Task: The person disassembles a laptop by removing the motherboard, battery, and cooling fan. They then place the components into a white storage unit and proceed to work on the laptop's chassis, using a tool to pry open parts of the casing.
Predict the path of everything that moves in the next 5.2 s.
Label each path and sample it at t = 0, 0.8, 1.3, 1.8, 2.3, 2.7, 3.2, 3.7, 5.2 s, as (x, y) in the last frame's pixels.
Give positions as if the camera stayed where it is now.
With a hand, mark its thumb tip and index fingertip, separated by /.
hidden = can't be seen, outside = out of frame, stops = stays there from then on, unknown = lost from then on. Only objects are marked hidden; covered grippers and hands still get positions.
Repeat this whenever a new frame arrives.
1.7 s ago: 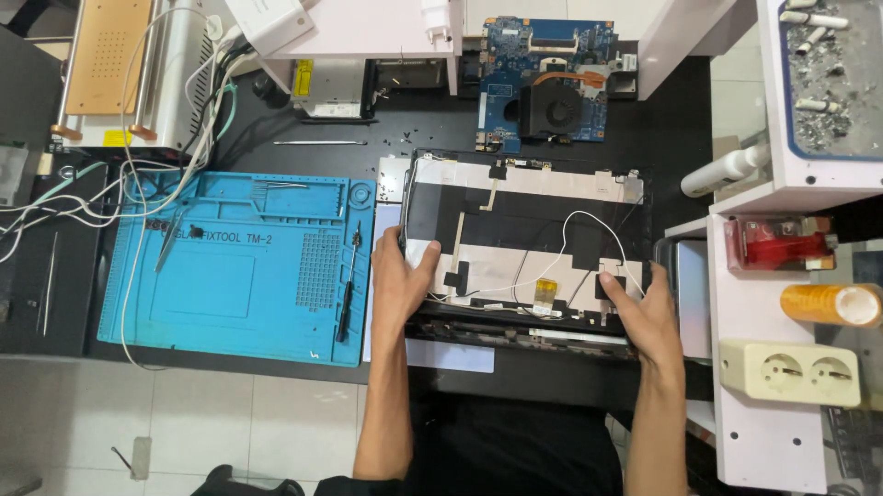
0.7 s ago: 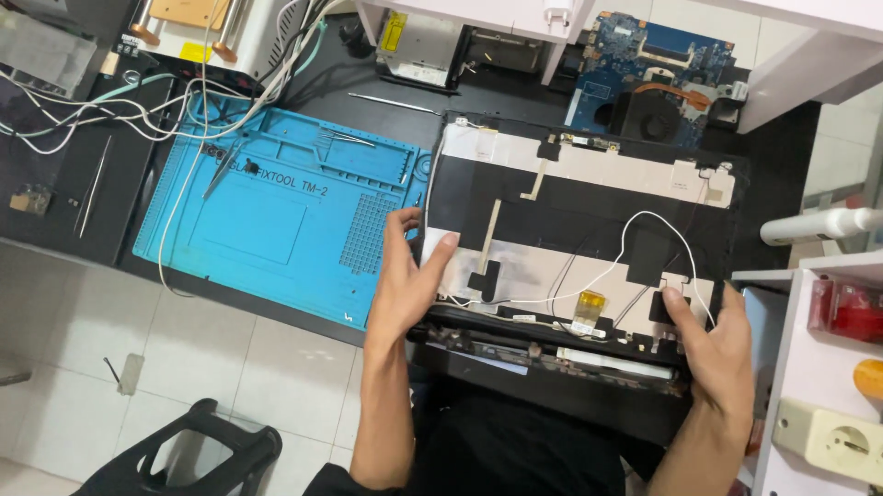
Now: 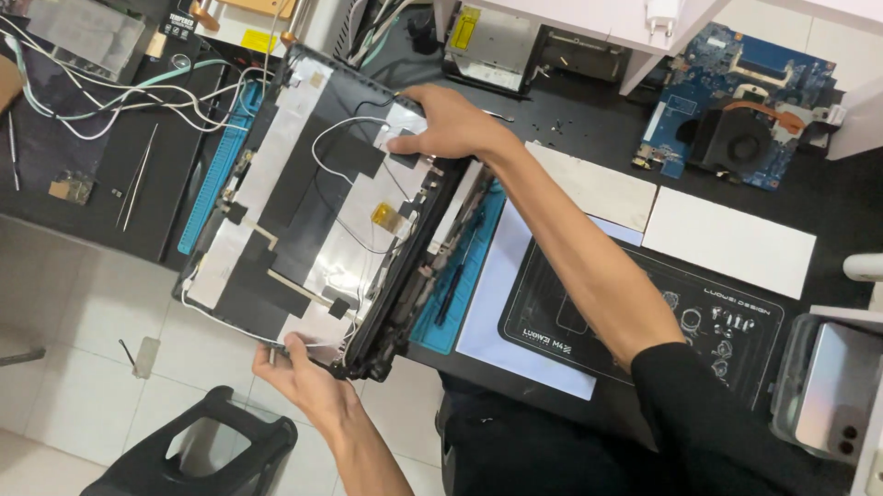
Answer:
laptop lid back cover with foil lining and wires: (320, 214) (311, 228) (320, 231) (302, 224) (542, 268) (679, 276) (689, 284) (694, 289) (675, 268)
laptop LCD screen with black bezel and chassis: (428, 269) (424, 268) (429, 274) (395, 216) stops
left hand: (291, 338)/(269, 338) (319, 338)/(289, 339) (304, 342)/(278, 329) (253, 364)/(241, 339) (403, 324)/(404, 301) (558, 272)/(549, 248) (562, 269)/(553, 255) (564, 270)/(556, 254) (707, 313)/(710, 303)
right hand: (391, 147)/(405, 96) (376, 156)/(380, 117) (392, 149)/(394, 105) (393, 122)/(392, 93) (664, 270)/(678, 235) (776, 348)/(809, 328) (789, 373)/(834, 354) (792, 370)/(833, 349) (800, 271)/(812, 269)

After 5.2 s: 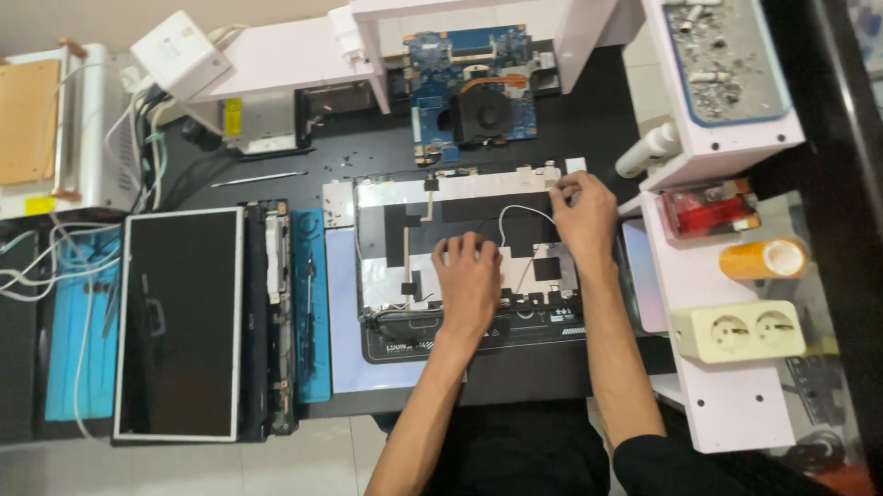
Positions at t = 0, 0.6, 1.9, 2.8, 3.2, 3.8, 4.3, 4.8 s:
left hand: (499, 261)/(494, 252) (531, 241)/(500, 201) (486, 276)/(488, 260) (540, 158)/(544, 145) (545, 157)/(548, 146) (542, 166)/(549, 151) (539, 172)/(544, 154) (537, 177)/(547, 160)
right hand: (554, 191)/(561, 185) (560, 203)/(563, 196) (580, 214)/(583, 200) (573, 151)/(577, 147) (568, 148)/(575, 147) (569, 152)/(575, 149) (566, 157)/(571, 154) (564, 163)/(571, 162)

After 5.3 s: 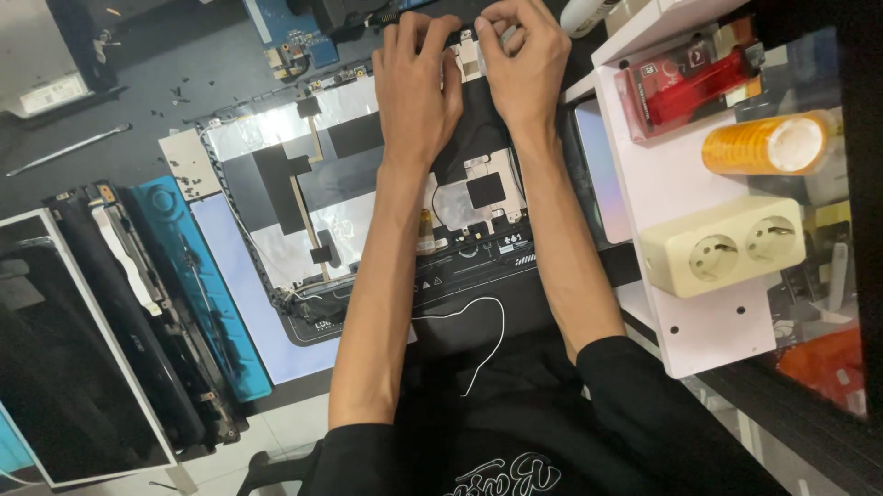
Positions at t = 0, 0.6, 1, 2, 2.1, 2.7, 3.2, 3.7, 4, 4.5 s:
left hand: (448, 57)/(455, 25) (446, 54)/(450, 20) (444, 51)/(451, 22) (421, 58)/(445, 21) (419, 54)/(441, 20) (404, 49)/(421, 18) (409, 48)/(431, 32) (435, 49)/(442, 37) (435, 50)/(444, 26) (451, 52)/(459, 9)
right hand: (481, 22)/(491, 18) (484, 18)/(487, 3) (482, 21)/(485, 7) (483, 19)/(485, 7) (484, 20)/(485, 5) (486, 22)/(486, 7) (487, 22)/(485, 2) (483, 17)/(484, 0) (481, 14)/outside (481, 11)/outside

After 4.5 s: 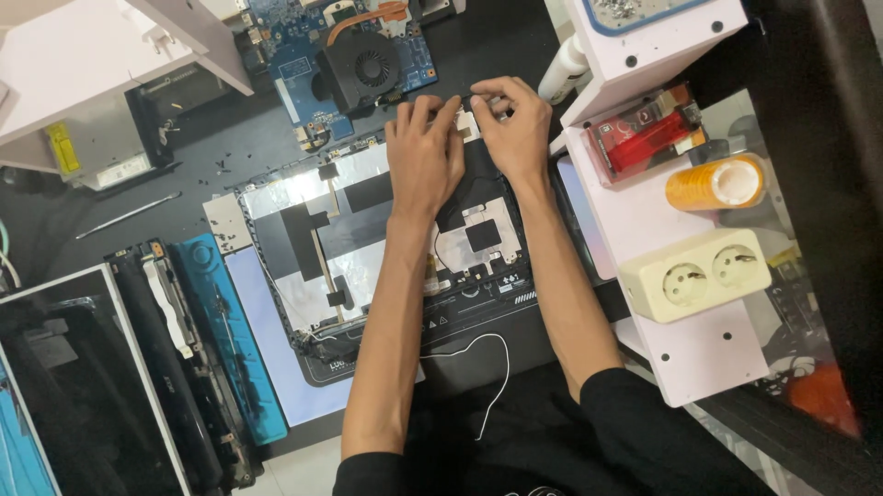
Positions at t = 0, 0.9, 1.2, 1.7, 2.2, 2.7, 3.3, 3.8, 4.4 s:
left hand: (453, 130)/(458, 99) (451, 125)/(459, 90) (449, 125)/(459, 89) (449, 122)/(461, 87) (445, 122)/(453, 91) (436, 119)/(440, 97) (432, 122)/(439, 105) (421, 120)/(431, 109) (433, 126)/(437, 114)
right hand: (476, 100)/(478, 87) (480, 105)/(483, 89) (480, 109)/(484, 88) (479, 108)/(483, 90) (480, 109)/(486, 87) (479, 100)/(483, 93) (469, 104)/(475, 90) (462, 89)/(466, 85) (455, 93)/(462, 90)

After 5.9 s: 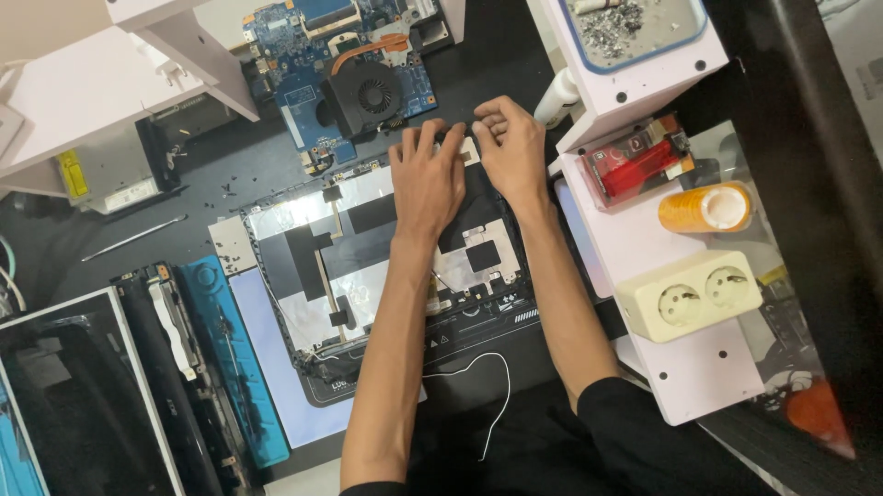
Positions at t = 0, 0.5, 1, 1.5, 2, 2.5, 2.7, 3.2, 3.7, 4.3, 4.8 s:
laptop lid back cover with foil lining and wires: (377, 248) (377, 248) (375, 247) (377, 247) (376, 245) (403, 233) stops
left hand: (457, 157)/(461, 125) (457, 158)/(460, 125) (457, 158)/(466, 124) (458, 157)/(468, 121) (457, 156)/(476, 117) (452, 136)/(475, 112) (455, 133)/(471, 112) (443, 152)/(471, 121) (449, 145)/(470, 111) (458, 136)/(464, 116) (455, 147)/(469, 116)
right hand: (475, 123)/(480, 114) (482, 123)/(487, 115) (481, 121)/(487, 111) (484, 145)/(484, 133) (480, 154)/(478, 137) (481, 166)/(479, 143) (481, 169)/(480, 148) (485, 169)/(483, 149) (483, 169)/(481, 151) (485, 148)/(489, 140) (485, 135)/(491, 137)

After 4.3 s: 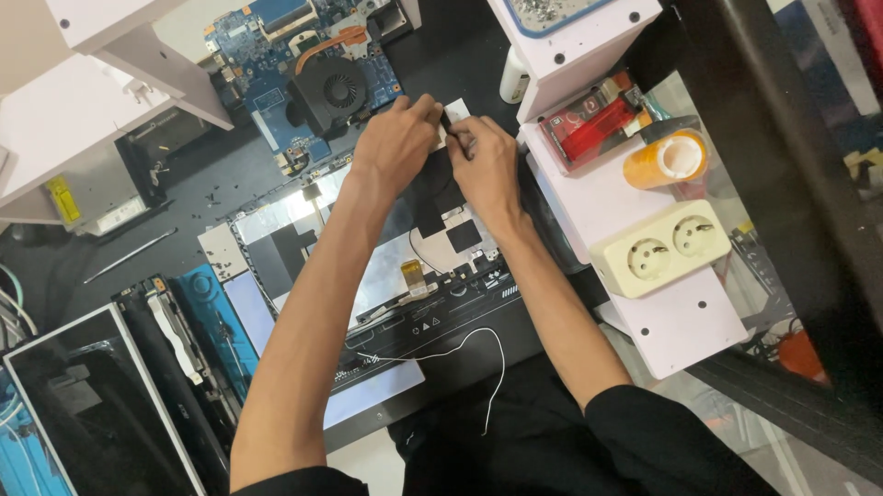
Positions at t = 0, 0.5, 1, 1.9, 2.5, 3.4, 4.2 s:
laptop lid back cover with foil lining and wires: (385, 231) (381, 233) (381, 230) (378, 228) (382, 231) (354, 224) (350, 223)
right hand: (451, 138)/(454, 130) (452, 125)/(458, 127) (452, 124)/(456, 126) (447, 131)/(450, 122) (453, 125)/(456, 126) (451, 140)/(453, 136) (449, 156)/(447, 144)

